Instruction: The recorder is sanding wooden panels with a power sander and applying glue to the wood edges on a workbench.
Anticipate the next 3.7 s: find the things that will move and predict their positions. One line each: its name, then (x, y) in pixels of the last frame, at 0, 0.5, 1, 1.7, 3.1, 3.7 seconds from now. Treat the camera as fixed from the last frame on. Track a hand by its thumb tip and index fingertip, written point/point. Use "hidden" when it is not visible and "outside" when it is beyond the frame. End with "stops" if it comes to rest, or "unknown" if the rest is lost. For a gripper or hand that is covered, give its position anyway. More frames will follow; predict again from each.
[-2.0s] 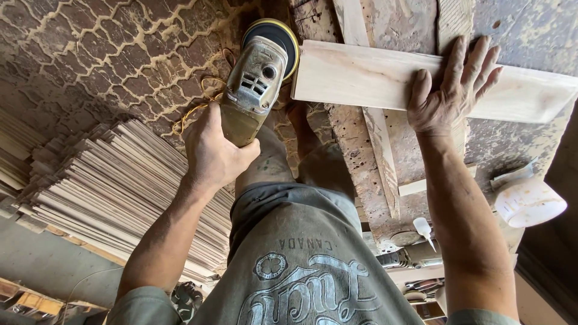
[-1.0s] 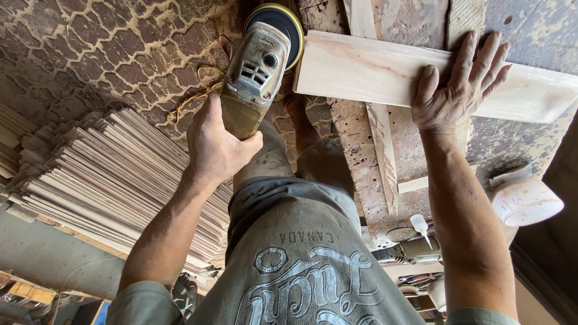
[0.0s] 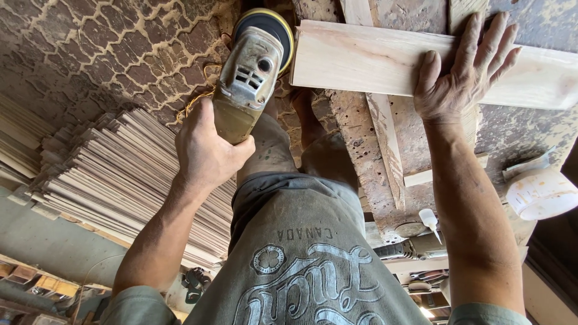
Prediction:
olive-green power sander: (242, 92) (245, 84) (246, 82) (240, 83) (233, 83) (219, 97)
pale wooden panel: (433, 65) (432, 65) (432, 62) (438, 63) (438, 57) (446, 53)
left hand: (244, 133)/(225, 109) (244, 125)/(227, 99) (246, 126)/(227, 97) (248, 125)/(228, 97) (250, 120)/(237, 75) (239, 133)/(216, 100)
right hand: (431, 50)/(477, 14) (430, 50)/(475, 14) (430, 46)/(478, 10) (438, 49)/(484, 11) (446, 46)/(495, 5) (437, 40)/outside

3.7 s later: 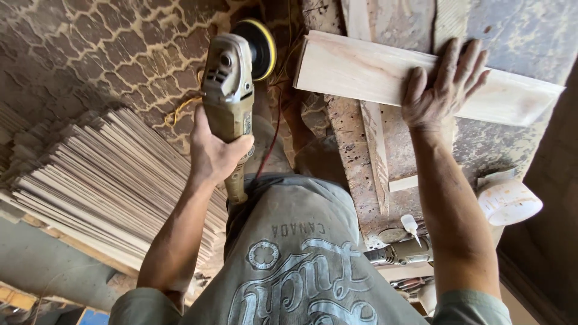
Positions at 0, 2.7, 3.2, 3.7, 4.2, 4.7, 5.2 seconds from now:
olive-green power sander: (230, 104) hidden hidden outside (129, 107) (102, 119) hidden
knotted wooden panel: (415, 272) (469, 316) (449, 303) (496, 312) (492, 200) outside outside
right hand: (420, 68)/(458, 38) (397, 263)/(401, 270) (380, 262)/(371, 264) (372, 273)/(368, 264) (382, 212)/(385, 210) (370, 147)/(388, 122) (104, 160)/outside

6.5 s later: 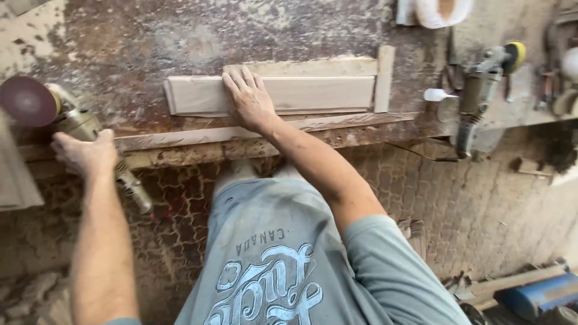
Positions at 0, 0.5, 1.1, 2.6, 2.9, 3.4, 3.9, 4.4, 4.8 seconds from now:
olive-green power sander: (79, 128) (140, 196) stops
knotted wooden panel: (273, 95) (277, 107) (271, 102) stops
small white glue bottle: (435, 95) (435, 95) (434, 112) (292, 143) (289, 142) (278, 144) (246, 151) (234, 134) (239, 136)
white tub of sawdust: (443, 9) (443, 9) (443, 9) (461, 48) (452, 53) stops
left hand: (106, 140)/(52, 134) (214, 142)/(197, 136) (309, 127)/(302, 114) (298, 139)/(297, 153) (295, 138)/(294, 153) (287, 141)/(284, 155) (250, 145)/(257, 158) (241, 128)/(244, 143) (245, 131)/(249, 145)
right hand: (233, 104)/(226, 72) (285, 135)/(286, 110) (422, 112)/(450, 111) (462, 41)/(456, 44) (468, 45)/(473, 46) (391, 82)/(393, 80) (318, 121)/(322, 118) (319, 116)/(321, 117) (317, 116)/(319, 117)

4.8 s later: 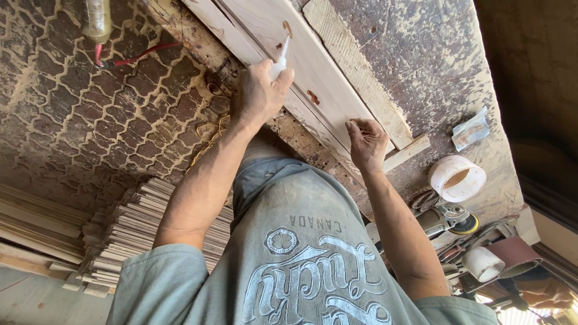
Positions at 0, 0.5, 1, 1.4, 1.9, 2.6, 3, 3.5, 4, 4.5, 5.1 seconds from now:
small white glue bottle: (278, 68) (274, 93) (327, 123) (317, 123) outside outside outside outside outside (302, 32) (297, 30)
pale blue sandpaper piece: (471, 129) (471, 129) (471, 129) (485, 113) (319, 88) (304, 26) (294, 24) (277, 19) (271, 25) (405, 130) (406, 125)
left hand: (287, 70)/(277, 85) (285, 92)/(274, 112) (336, 131)/(328, 136) (328, 131)/(317, 132) outside outside outside outside outside (309, 43)/(302, 44) (307, 38)/(294, 46)
right hand: (350, 123)/(349, 126) (323, 96)/(324, 97) (412, 147)/(433, 139) (470, 111)/(484, 108) (318, 113)/(329, 80) (326, 6)/(298, 28) (303, 58)/(299, 15) (279, 49)/(284, 12) (281, 64)/(278, 16) (391, 135)/(409, 125) (391, 131)/(412, 120)

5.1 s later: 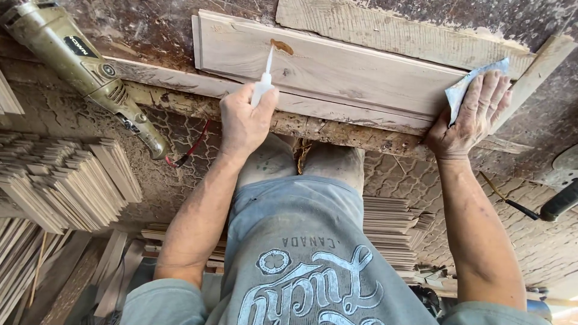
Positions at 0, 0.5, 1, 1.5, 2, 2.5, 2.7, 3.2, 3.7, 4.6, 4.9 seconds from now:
small white glue bottle: (262, 89) (271, 112) (299, 120) (315, 119) (228, 125) (229, 91) (238, 92) (248, 88) (201, 102) (169, 45) (178, 46)
pale blue sandpaper piece: (470, 86) (469, 86) (471, 86) (465, 82) (433, 130) (433, 130) (433, 130) (433, 130) (433, 130) (299, 86) (232, 62)
left hand: (275, 91)/(269, 103) (281, 116)/(270, 131) (308, 122)/(296, 137) (321, 120)/(312, 136) (241, 130)/(237, 138) (242, 89)/(233, 112) (249, 92)/(244, 113) (258, 90)/(248, 110) (212, 98)/(214, 123) (178, 55)/(182, 46) (187, 57)/(191, 48)
right hand: (452, 99)/(480, 74) (452, 98)/(477, 73) (450, 99)/(479, 75) (444, 97)/(471, 73) outside outside outside (489, 96)/(494, 106) (272, 76)/(278, 73) (321, 96)/(302, 78) (247, 83)/(228, 50)

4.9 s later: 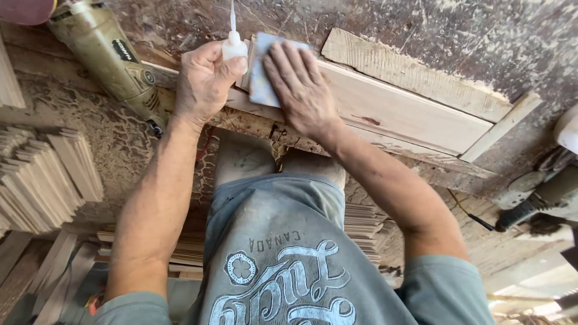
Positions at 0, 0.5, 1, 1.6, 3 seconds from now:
small white glue bottle: (235, 51) (215, 50) (215, 53) (253, 74) (258, 74)
pale blue sandpaper piece: (275, 70) (276, 71) (279, 82) (337, 101) (337, 94)
left hand: (243, 63)/(245, 53) (223, 62)/(228, 56) (228, 68)/(221, 43) (265, 75)/(255, 87) (272, 73)/(253, 92)
right hand: (280, 90)/(267, 56) (284, 92)/(268, 61) (292, 95)/(277, 72) (352, 128)/(335, 103) (356, 111)/(333, 97)

